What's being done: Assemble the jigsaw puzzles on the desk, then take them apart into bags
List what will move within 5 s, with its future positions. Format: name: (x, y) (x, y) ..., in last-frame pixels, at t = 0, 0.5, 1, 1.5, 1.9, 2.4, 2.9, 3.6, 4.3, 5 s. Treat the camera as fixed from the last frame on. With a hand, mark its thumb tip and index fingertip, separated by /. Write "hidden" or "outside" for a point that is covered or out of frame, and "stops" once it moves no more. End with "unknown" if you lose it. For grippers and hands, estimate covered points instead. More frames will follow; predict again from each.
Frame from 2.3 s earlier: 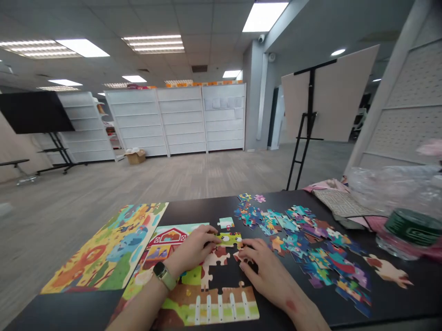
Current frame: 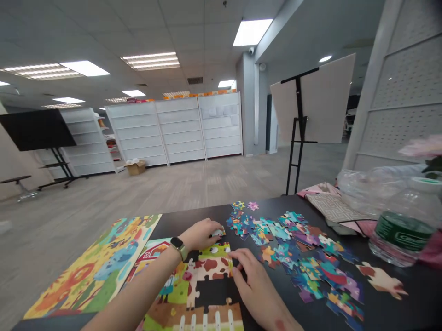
yellow-green meadow puzzle piece: (239, 205) (239, 205) (239, 205) (239, 205) (238, 205) (243, 199) (260, 248) (183, 230) (187, 248) hidden
dark blue puzzle piece: hidden hidden hidden hidden hidden (236, 194) (236, 264) (238, 274) (251, 264) (250, 264)
left hand: (220, 238)/(225, 233) (217, 247)/(225, 244) (224, 239)/(227, 241) (222, 243)/(228, 246) (236, 206)/(238, 201) (242, 202)/(241, 196) (241, 267)/(243, 255) (175, 237)/(176, 227) (185, 251)/(189, 243) (196, 279)/(199, 260)
right hand: (236, 266)/(227, 259) (235, 269)/(224, 262) (236, 273)/(224, 264) (237, 274)/(224, 265) (250, 275)/(238, 264) (252, 262)/(245, 247) (267, 251)/(264, 241) (241, 276)/(234, 267) (249, 267)/(247, 259) (249, 268)/(247, 261)

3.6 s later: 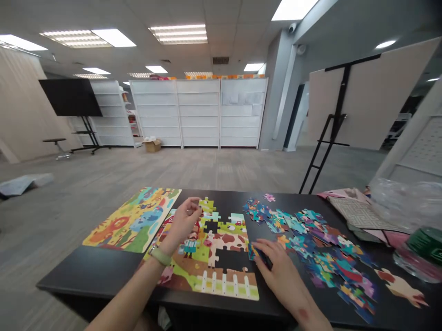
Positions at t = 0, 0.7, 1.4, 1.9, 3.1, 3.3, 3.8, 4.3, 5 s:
yellow-green meadow puzzle piece: (207, 206) (206, 221) hidden hidden hidden hidden hidden hidden hidden
dark blue puzzle piece: (254, 252) (266, 247) (266, 247) (267, 248) (275, 254) stops
pale blue sky puzzle piece: hidden hidden hidden hidden hidden hidden (305, 224) (292, 224) (229, 214)
left hand: (203, 210)/(202, 202) (207, 224)/(210, 217) (218, 247)/(220, 233) (220, 248)/(219, 237) (215, 245)/(218, 233) (215, 244)/(219, 233) (214, 244)/(220, 234) (212, 244)/(218, 235) (213, 245)/(216, 235)
right hand: (259, 254)/(252, 246) (267, 248)/(264, 242) (267, 249)/(263, 243) (267, 250)/(263, 243) (286, 237)/(282, 235) (298, 234)/(294, 229) (304, 231)/(300, 222) (286, 212)/(287, 209) (229, 212)/(231, 211)

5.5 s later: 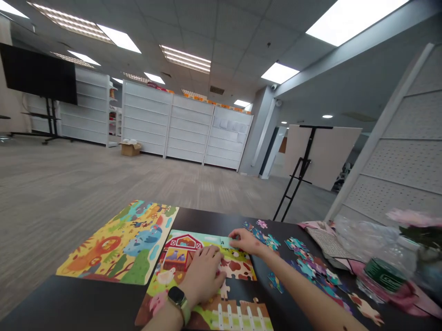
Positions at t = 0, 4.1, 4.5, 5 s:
blue and orange puzzle piece: hidden hidden (328, 318) (328, 297)
left hand: (224, 272)/(225, 262) (209, 293)/(215, 258) (205, 293)/(213, 258) (205, 291)/(213, 258)
right hand: (228, 240)/(228, 236) (304, 288)/(299, 269) (337, 281)/(326, 273) (328, 291)/(316, 284)

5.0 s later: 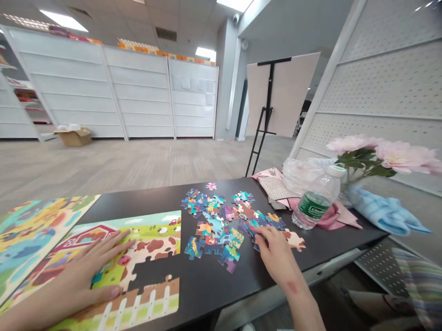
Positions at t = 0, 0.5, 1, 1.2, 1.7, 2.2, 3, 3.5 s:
blue and orange puzzle piece: (257, 241) (262, 244) (258, 242) (248, 236) hidden hidden hidden hidden
orange-yellow puzzle piece: hidden hidden hidden hidden hidden hidden (219, 243) (241, 225)
left hand: (116, 281)/(130, 242) (119, 278)/(131, 242) (119, 280)/(131, 242) (118, 281)/(131, 241) (124, 288)/(135, 240) (120, 281)/(134, 243) (125, 269)/(136, 240) (123, 269)/(135, 240)
right hand: (258, 235)/(250, 230) (269, 245)/(264, 240) (260, 249)/(255, 230) (249, 235)/(247, 235) (235, 227)/(237, 227) (222, 240)/(224, 225) (225, 247)/(214, 242) (252, 224)/(249, 218)

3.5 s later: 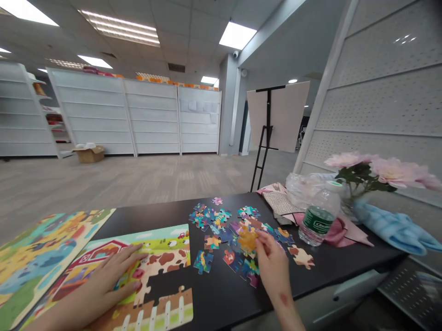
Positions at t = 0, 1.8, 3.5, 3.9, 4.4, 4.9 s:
cream and brown cow puzzle piece: (303, 257) (293, 255) (255, 226) (267, 229) (263, 227) (174, 286)
right hand: (258, 238)/(254, 233) (295, 259)/(295, 245) (254, 215)/(257, 213) (267, 219)/(270, 218) (260, 218)/(262, 218) (164, 256)/(166, 252)

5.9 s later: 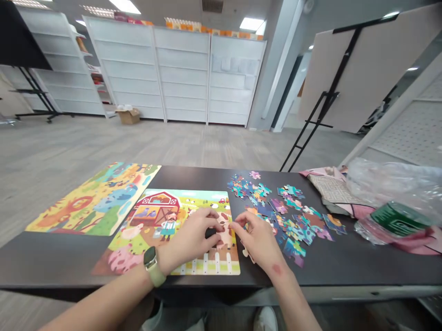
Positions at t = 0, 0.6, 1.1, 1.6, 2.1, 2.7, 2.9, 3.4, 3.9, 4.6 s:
cream and brown cow puzzle piece: (249, 255) (220, 233) (208, 219) (209, 234) (208, 234) (207, 239) (207, 239) (208, 228) (210, 236) (206, 236)
left hand: (220, 234)/(224, 234) (219, 236)/(218, 227) (203, 222)/(196, 215) (198, 236)/(202, 232) (196, 237)/(199, 238) (196, 241)/(201, 243) (197, 241)/(198, 242) (204, 221)/(209, 223) (216, 227)/(216, 223) (195, 235)/(197, 231)
right hand: (235, 222)/(235, 226) (222, 227)/(217, 219) (223, 220)/(222, 213) (219, 228)/(214, 226) (224, 235)/(219, 234) (223, 240)/(217, 246) (223, 239)/(217, 243) (224, 229)/(217, 219) (220, 235)/(215, 224) (218, 235)/(218, 233)

